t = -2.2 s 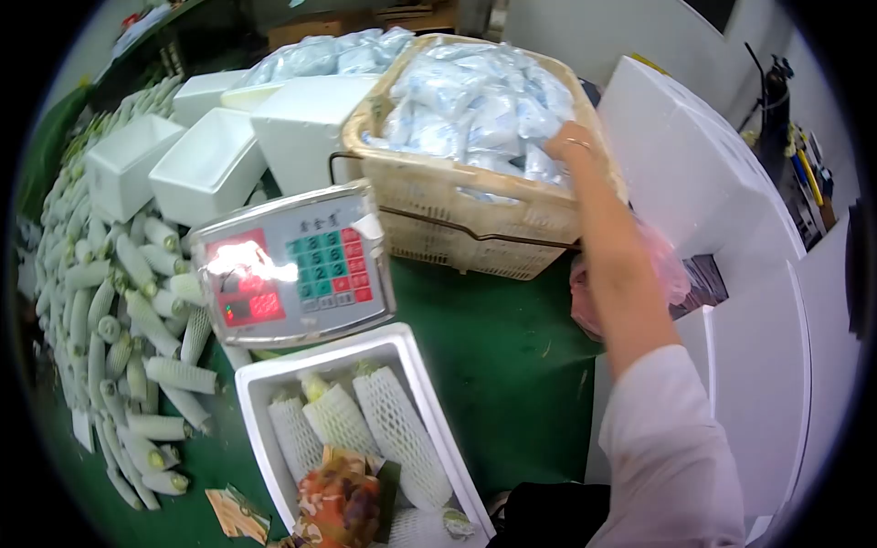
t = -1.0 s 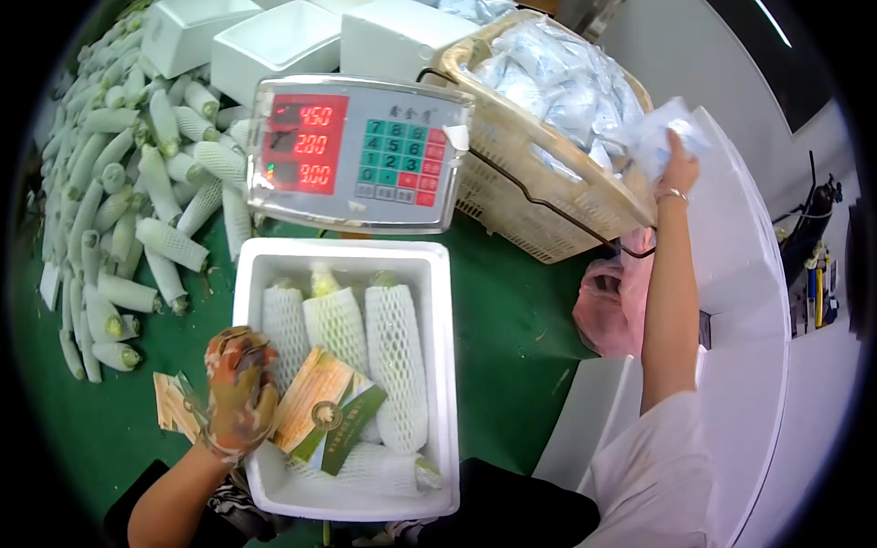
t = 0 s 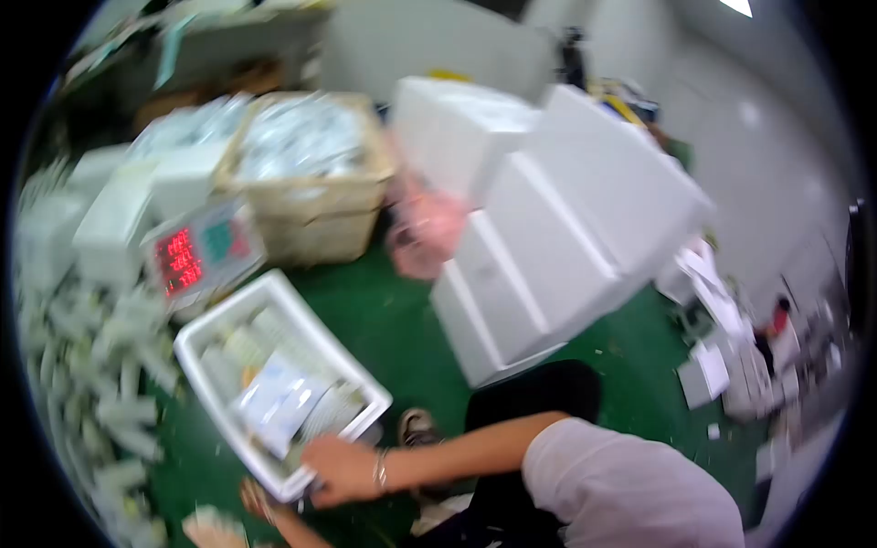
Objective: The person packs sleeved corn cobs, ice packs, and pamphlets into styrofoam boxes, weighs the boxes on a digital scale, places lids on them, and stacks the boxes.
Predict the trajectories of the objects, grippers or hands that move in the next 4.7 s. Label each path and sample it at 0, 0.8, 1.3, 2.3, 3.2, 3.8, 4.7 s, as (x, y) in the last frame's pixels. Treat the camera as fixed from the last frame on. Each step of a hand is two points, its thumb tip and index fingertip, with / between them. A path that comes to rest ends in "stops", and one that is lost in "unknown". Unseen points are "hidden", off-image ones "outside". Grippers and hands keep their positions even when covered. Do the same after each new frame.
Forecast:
white styrofoam box: (281, 384) (483, 198) (696, 118) (650, 111) stops
left hand: (232, 462)/(223, 454) (478, 386)/(474, 348) (694, 116)/(676, 141) (653, 173)/(633, 138) (673, 172)/(633, 140) (140, 326)/(131, 298) (185, 349)/(157, 283)
right hand: (323, 496)/(311, 463) (767, 460)/(797, 370) (783, 111)/(775, 126) (729, 212)/(716, 204) (695, 214)/(678, 201) (602, 383)/(602, 388) (501, 459)/(504, 462)

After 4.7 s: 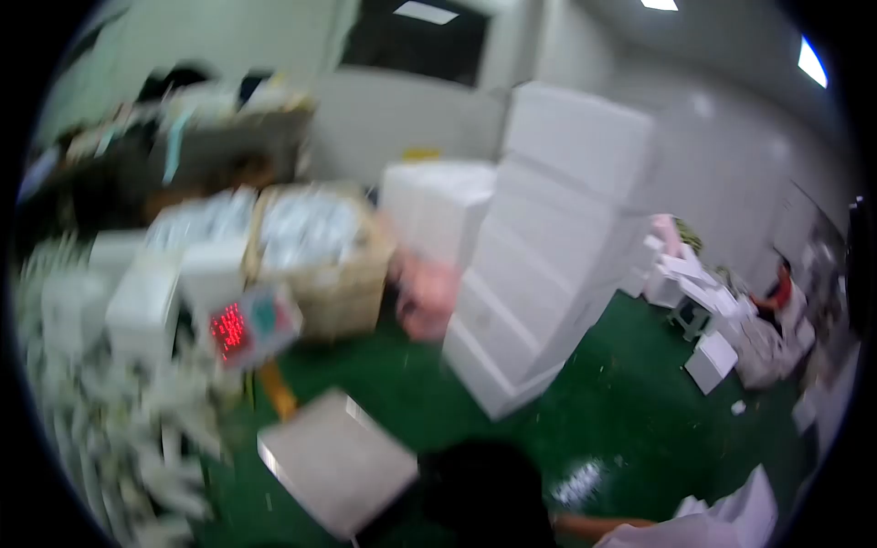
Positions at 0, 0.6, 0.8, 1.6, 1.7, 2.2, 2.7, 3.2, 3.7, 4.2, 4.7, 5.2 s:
stack of orange and green pamphlets: hidden outside outside outside outside outside outside outside (194, 528) (291, 467) (212, 454) (113, 485)
digital platform scale: (254, 326) (254, 326) (254, 326) (254, 326) (254, 326) (254, 326) (254, 326) (254, 326) (268, 324) (272, 321) (237, 307) (237, 307)
white styrofoam box: (144, 308) (144, 308) (144, 308) (144, 308) (144, 308) (144, 308) (144, 308) (144, 308) (144, 308) (144, 308) (144, 308) (126, 313)
left hand: (289, 373)/(254, 335) outside outside outside outside outside outside outside (181, 534)/(182, 532) (263, 465)/(260, 464) (192, 460)/(191, 458) (107, 507)/(105, 507)
right hand: (528, 465)/(532, 468) (347, 526)/(339, 517) outside/(277, 545) outside outside outside outside outside (359, 413)/(375, 416) (357, 428)/(368, 437) (198, 390)/(193, 368) (134, 359)/(131, 347)

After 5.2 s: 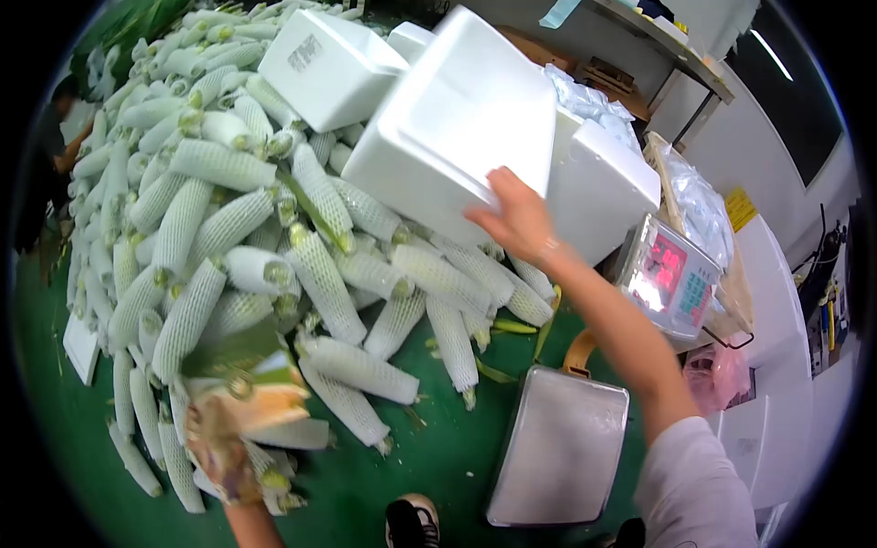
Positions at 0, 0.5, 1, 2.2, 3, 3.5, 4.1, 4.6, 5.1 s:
stack of orange and green pamphlets: (247, 379) (164, 230) (141, 239) stops
white styrofoam box: (459, 126) (589, 462) (588, 443) stops
corn cob in foam net sleeve: (343, 404) (343, 404) (343, 404) (354, 432) (584, 401) (586, 420) stops
corn cob in foam net sleeve: (359, 370) (359, 370) (359, 370) (398, 431) (608, 405) stops
corn cob in foam net sleeve: (452, 345) (452, 345) (452, 345) (452, 345) (452, 345) (452, 345) (421, 392) (382, 353) (349, 377)
corn cob in foam net sleeve: (438, 277) (438, 277) (438, 277) (438, 277) (438, 277) (438, 277) (438, 277) (459, 246) (389, 407)
long green corn leaf: hidden hidden hidden hidden (637, 376) (618, 363) (774, 357) (695, 430) (695, 430)
left hand: (201, 400)/(194, 389) (122, 241)/(125, 236) (321, 410)/(304, 393) (350, 443)/(349, 429) (621, 462)/(621, 428) (432, 370)/(412, 359) (419, 403)/(410, 378) (381, 372)/(368, 350) (350, 390)/(351, 372)
right hand: (476, 218)/(487, 196) outside/(621, 547) (493, 488)/(471, 461) (389, 440)/(387, 422) (642, 442)/(663, 416) (614, 373)/(625, 374) (783, 389)/(769, 391) (470, 263)/(483, 239) (410, 367)/(430, 345)

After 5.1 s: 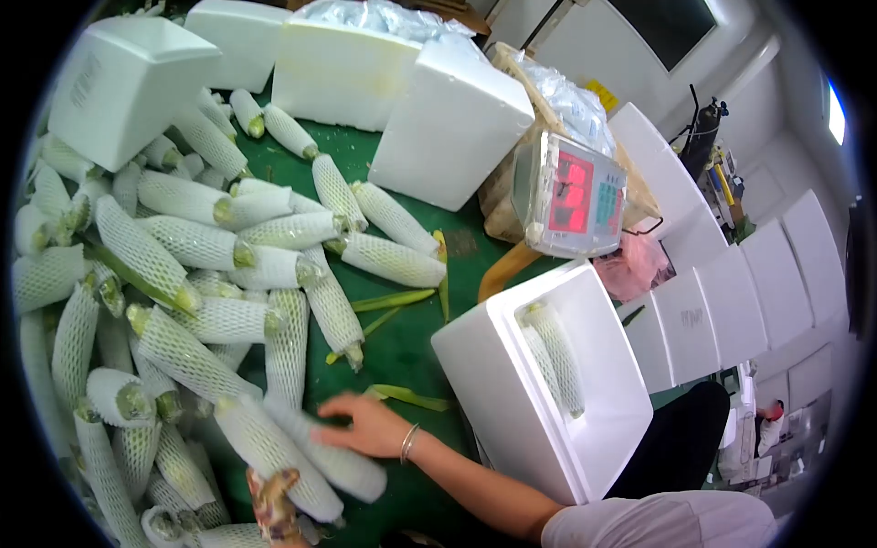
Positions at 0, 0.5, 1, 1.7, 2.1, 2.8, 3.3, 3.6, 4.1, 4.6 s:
corn cob in foam net sleeve: (277, 456) (274, 468) (266, 466) (278, 466) (271, 455) (275, 465) (271, 457) (265, 446) (275, 453) outside
corn cob in foam net sleeve: (333, 452) (338, 484) stops
corn cob in foam net sleeve: (395, 219) (381, 208) (347, 176) (324, 414) stops
corn cob in foam net sleeve: (337, 195) (337, 195) (334, 190) (331, 184) (323, 191) (304, 283) stops
corn cob in foam net sleeve: (295, 230) (295, 230) (295, 230) (295, 230) (295, 230) (262, 239) (313, 166) (224, 215) (227, 448) (227, 457)
thin strip of corn husk: hidden hidden hidden hidden hidden hidden hidden hidden (114, 111) (363, 78)
left hand: (287, 470)/(274, 444) (304, 488)/(268, 484) (286, 490)/(251, 478) (304, 482)/(265, 482) (303, 479)/(256, 477) (306, 479)/(260, 484) (303, 478)/(256, 478) (290, 466)/(250, 467) (305, 478)/(270, 476) outside
right hand: (328, 412)/(335, 373) (387, 214)/(404, 198) (348, 229)/(385, 201) (328, 208)/(360, 200) (330, 202)/(336, 204) (291, 216)/(305, 203) (312, 175)/(336, 170) (237, 311)/(248, 292) (122, 209)/(126, 155) (220, 480)/(244, 446)

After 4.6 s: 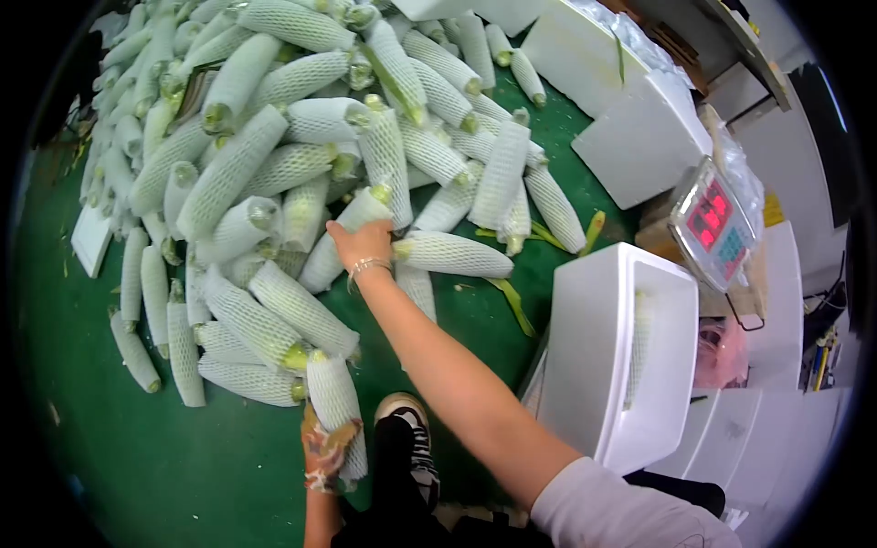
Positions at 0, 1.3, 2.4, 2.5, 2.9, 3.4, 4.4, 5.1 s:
corn cob in foam net sleeve: (336, 408) (660, 353) (641, 339) stops
corn cob in foam net sleeve: (417, 295) (417, 295) (417, 295) (417, 301) (347, 395) (306, 382) (305, 342) (290, 356)
corn cob in foam net sleeve: (452, 255) (452, 255) (452, 255) (452, 255) (452, 255) (356, 286) (331, 264) (331, 264)
corn cob in foam net sleeve: (343, 240) (672, 356) (650, 353) stops
corn cob in foam net sleeve: hidden hidden hidden hidden hidden hidden (466, 144) (410, 212)
left hand: (350, 425)/(321, 402) (683, 348)/(674, 338) (402, 321)/(360, 293) (434, 332)/(399, 307) (342, 422)/(352, 403) (332, 426)/(315, 402) (330, 365)/(287, 343) (313, 381)/(280, 369)
right hand: (340, 233)/(379, 229) (696, 338)/(676, 334) (663, 417)/(664, 411) (677, 421)/(686, 411) (490, 379)/(504, 339) (374, 285)/(358, 267) (482, 152)/(499, 135) (494, 214)/(499, 186)

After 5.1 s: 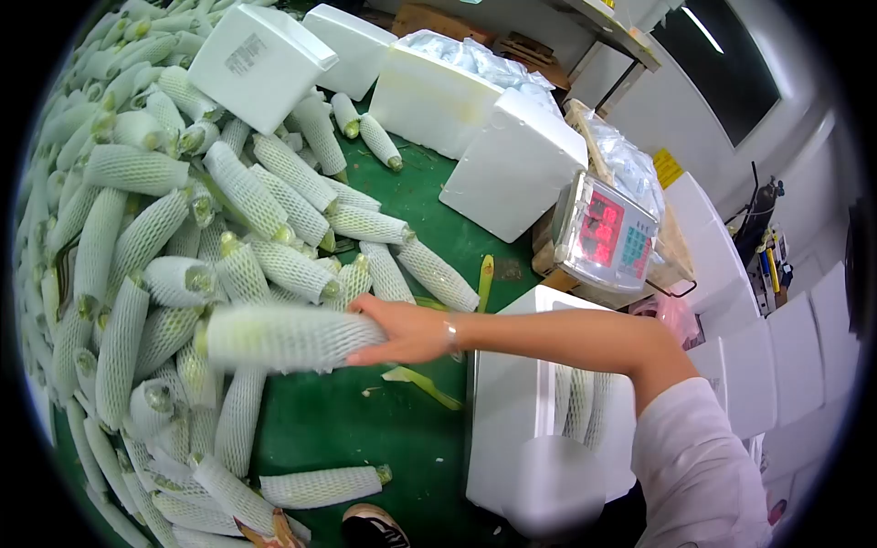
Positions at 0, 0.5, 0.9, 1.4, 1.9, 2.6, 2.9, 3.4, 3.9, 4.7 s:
stack of orange and green pamphlets: (63, 278) (63, 278) (63, 278) (63, 278) (63, 278) (63, 278) (63, 278) (78, 266) (331, 546) outside
corn cob in foam net sleeve: (244, 501) (218, 511) (279, 547) (470, 412) (608, 402) (561, 444) (570, 455) stops
corn cob in foam net sleeve: (292, 338) (289, 411) stops
corn cob in foam net sleeve: (367, 225) (357, 218) (663, 330) (576, 475) (602, 473) stops
left hand: (273, 520)/(241, 517) (269, 539)/(227, 535) outside/(273, 534) (569, 516)/(534, 444) (656, 452)/(633, 421) (556, 478)/(550, 470) (548, 519)/(536, 484) (80, 281)/(71, 269) outside outside/(467, 522)
right hand: (357, 340)/(358, 301) (373, 241)/(387, 221) (678, 381)/(677, 333) (602, 476)/(592, 448) (645, 477)/(643, 438) (614, 440)/(608, 427) (635, 459)/(638, 428) (677, 441)/(676, 434) (551, 516)/(516, 475) (558, 534)/(555, 528)

